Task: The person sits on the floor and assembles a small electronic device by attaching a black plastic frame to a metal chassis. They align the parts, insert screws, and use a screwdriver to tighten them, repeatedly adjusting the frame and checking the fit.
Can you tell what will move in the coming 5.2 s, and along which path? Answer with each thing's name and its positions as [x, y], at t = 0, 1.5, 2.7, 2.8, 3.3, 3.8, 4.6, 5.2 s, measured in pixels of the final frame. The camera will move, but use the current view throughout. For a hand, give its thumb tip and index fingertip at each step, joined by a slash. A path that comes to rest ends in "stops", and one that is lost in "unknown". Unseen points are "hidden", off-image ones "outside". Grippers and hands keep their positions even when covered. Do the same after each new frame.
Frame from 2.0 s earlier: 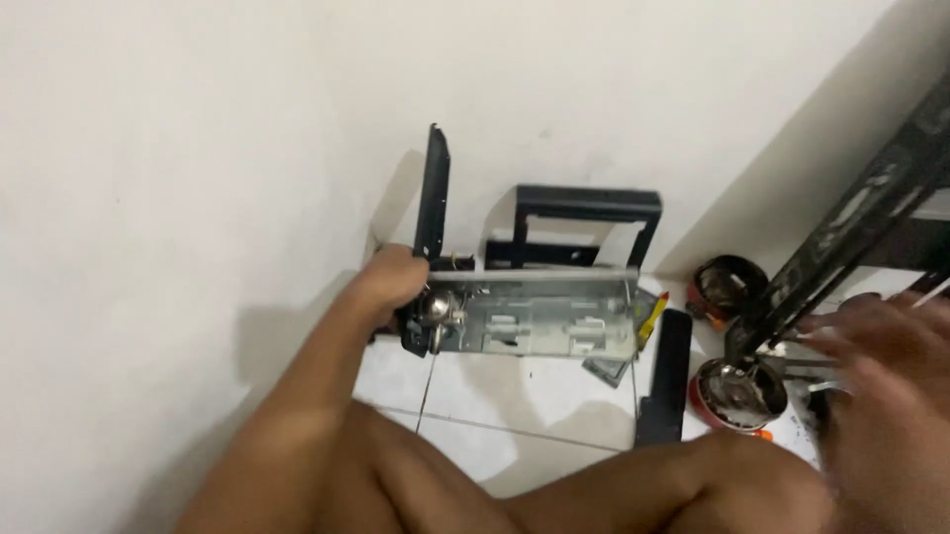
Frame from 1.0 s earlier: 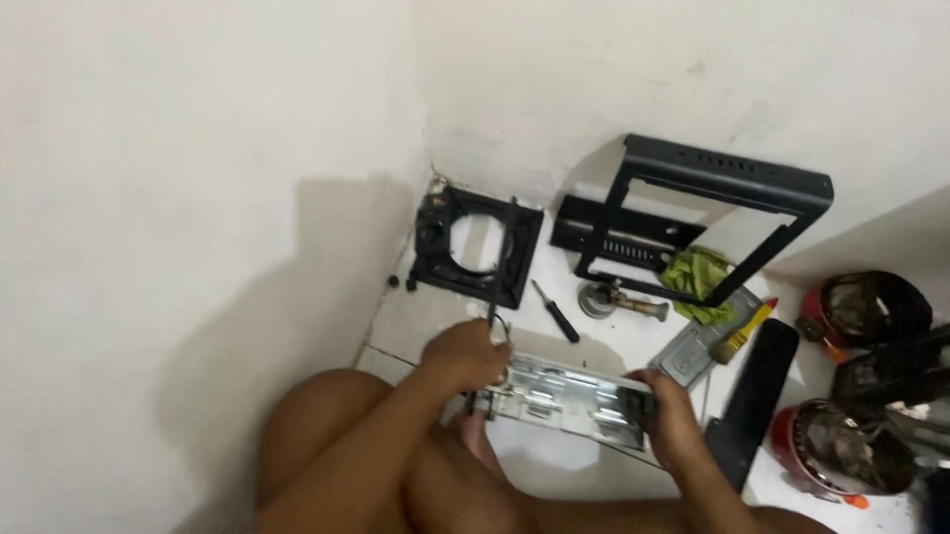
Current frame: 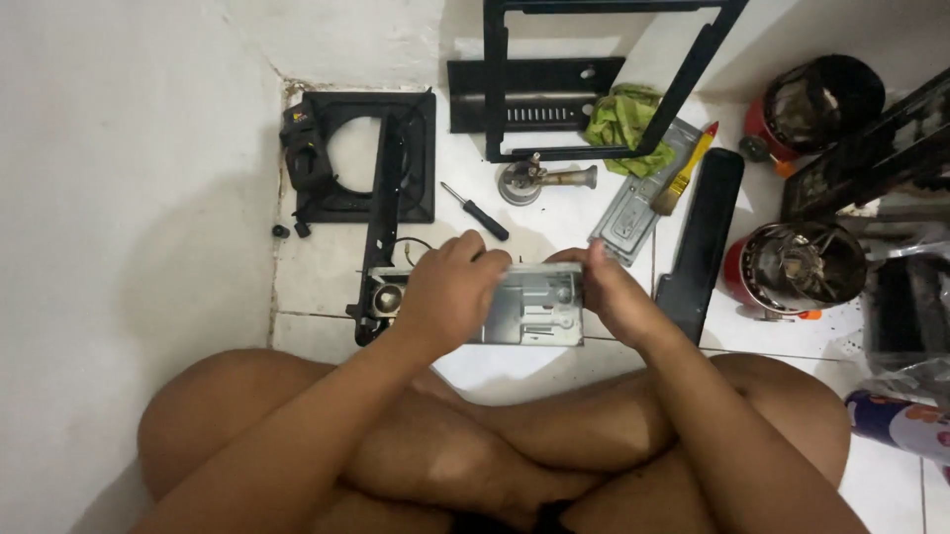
silver metal stove chassis with black end panel: [502, 307] [488, 296] [492, 304] [493, 307] [496, 337] [476, 341] [328, 322] [302, 310]
long black side panel with label: [701, 245] [745, 218] [567, 239] [561, 239] [569, 229] [557, 251] hidden hidden
left hand: [500, 277]/[505, 261] [463, 272]/[495, 247] [473, 273]/[509, 247] [475, 277]/[509, 253] [502, 297]/[522, 286] [496, 278]/[506, 275] [446, 313]/[461, 306] [398, 218]/[395, 212]
right hand: [597, 235]/[547, 258] [755, 277]/[750, 228] [605, 246]/[558, 236] [599, 248]/[554, 233] [588, 263]/[562, 245] [585, 278]/[562, 258] [537, 330]/[537, 286] [451, 219]/[456, 207]

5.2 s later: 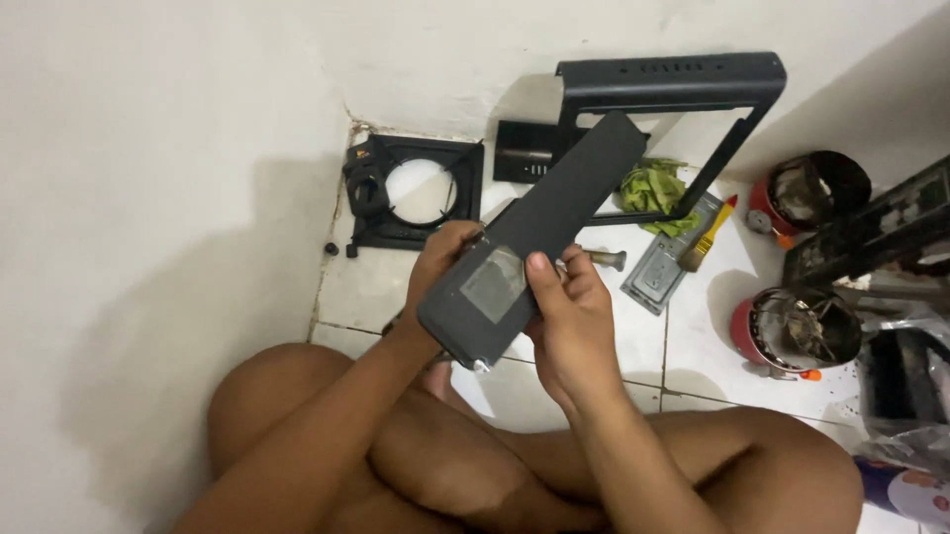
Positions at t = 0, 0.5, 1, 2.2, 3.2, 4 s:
silver metal stove chassis with black end panel: [404, 323] [415, 318] [424, 312] [438, 300] [534, 392] [525, 340]
long black side panel with label: [542, 230] [503, 194] [483, 188] [465, 176] [724, 293] [618, 245]
left hand: [491, 254]/[489, 249] [449, 222]/[453, 214] [402, 304]/[418, 283] [425, 297]/[417, 298] [497, 390]/[507, 337] [531, 258]/[524, 282]
right hand: [537, 258]/[535, 249] [496, 221]/[499, 217] [467, 211]/[467, 229] [464, 227]/[431, 222] [618, 393]/[598, 359] [589, 294]/[574, 285]

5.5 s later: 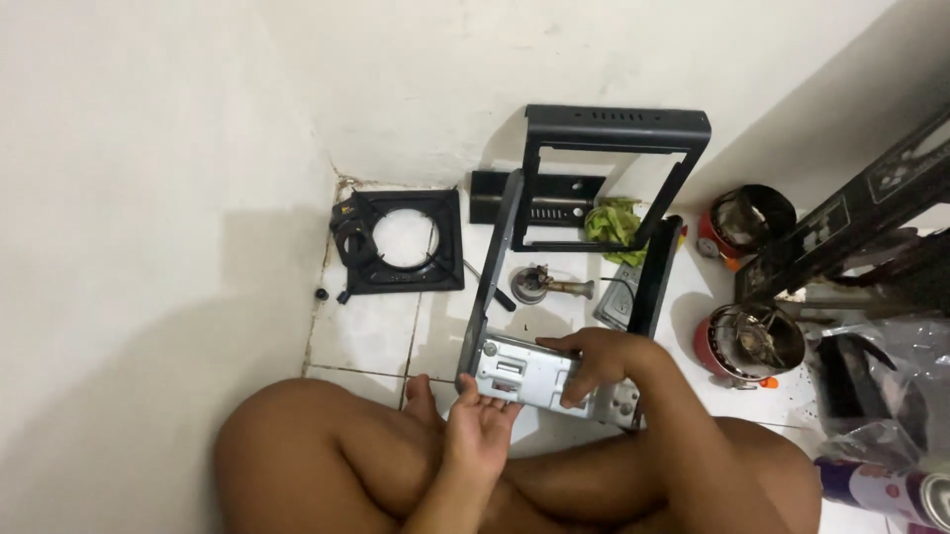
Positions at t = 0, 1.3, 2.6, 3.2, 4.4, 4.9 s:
silver metal stove chassis with black end panel: [542, 377] [552, 361] [561, 362] stops
long black side panel with label: [493, 274] [479, 300] [466, 300] [471, 293] [482, 306] [480, 305]
left hand: [464, 374]/[491, 367] [475, 369]/[445, 355] [470, 354]/[463, 357] [484, 352]/[472, 341] [494, 399]/[479, 337] [493, 395]/[477, 333]
right hand: [577, 405]/[545, 344] [562, 354]/[558, 325] [515, 394]/[508, 339] stops

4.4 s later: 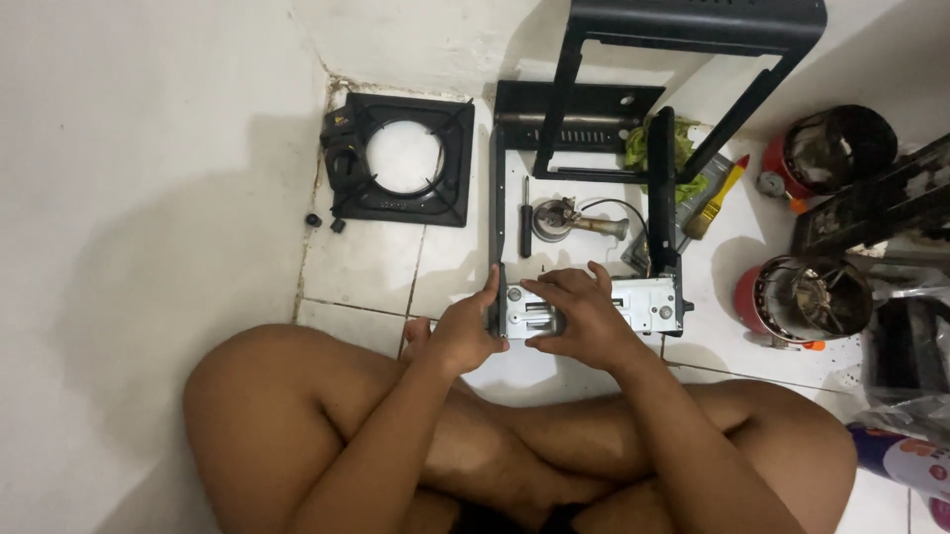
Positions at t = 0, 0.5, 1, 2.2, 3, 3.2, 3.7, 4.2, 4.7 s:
long black side panel with label: [497, 237] [495, 236] [493, 232] [502, 225] [504, 218] [503, 216] [504, 200] [512, 194] [515, 189]
left hand: [504, 343]/[491, 270] [504, 339]/[489, 267] [502, 339]/[486, 269] [532, 338]/[502, 253] [523, 298]/[490, 254] [524, 300]/[489, 256] [520, 287]/[481, 245] [516, 297]/[488, 247] [512, 294]/[489, 246]
right hand: [529, 345]/[523, 285] [526, 341]/[521, 282] [528, 342]/[521, 283] [535, 336]/[534, 269] [531, 339]/[530, 272] [531, 339]/[529, 271] [534, 331]/[532, 263] stops

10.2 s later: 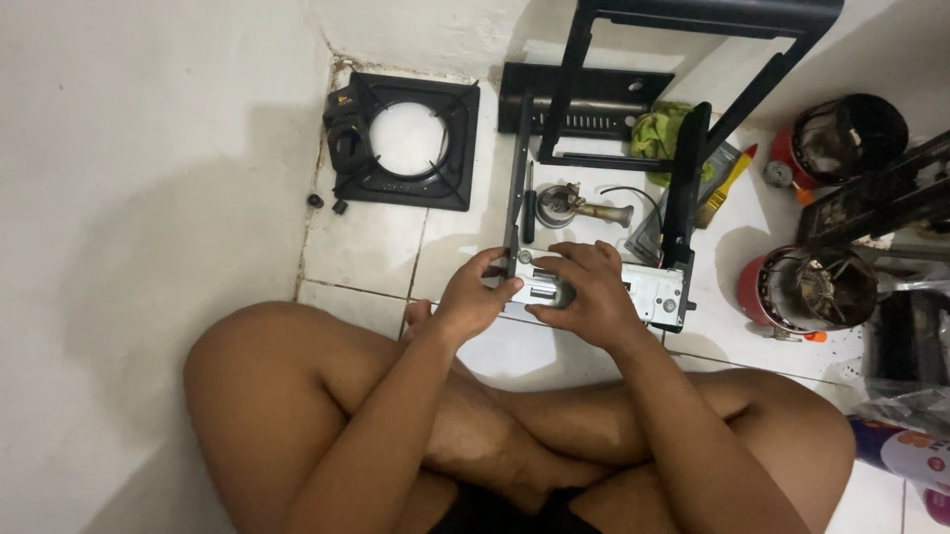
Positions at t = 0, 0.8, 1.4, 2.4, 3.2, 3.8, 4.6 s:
left hand: [516, 281]/[500, 254] [512, 274]/[498, 252] [514, 272]/[496, 254] [436, 201]/[435, 192] [393, 181]/[391, 185] [392, 185]/[388, 192] [391, 179]/[384, 184]

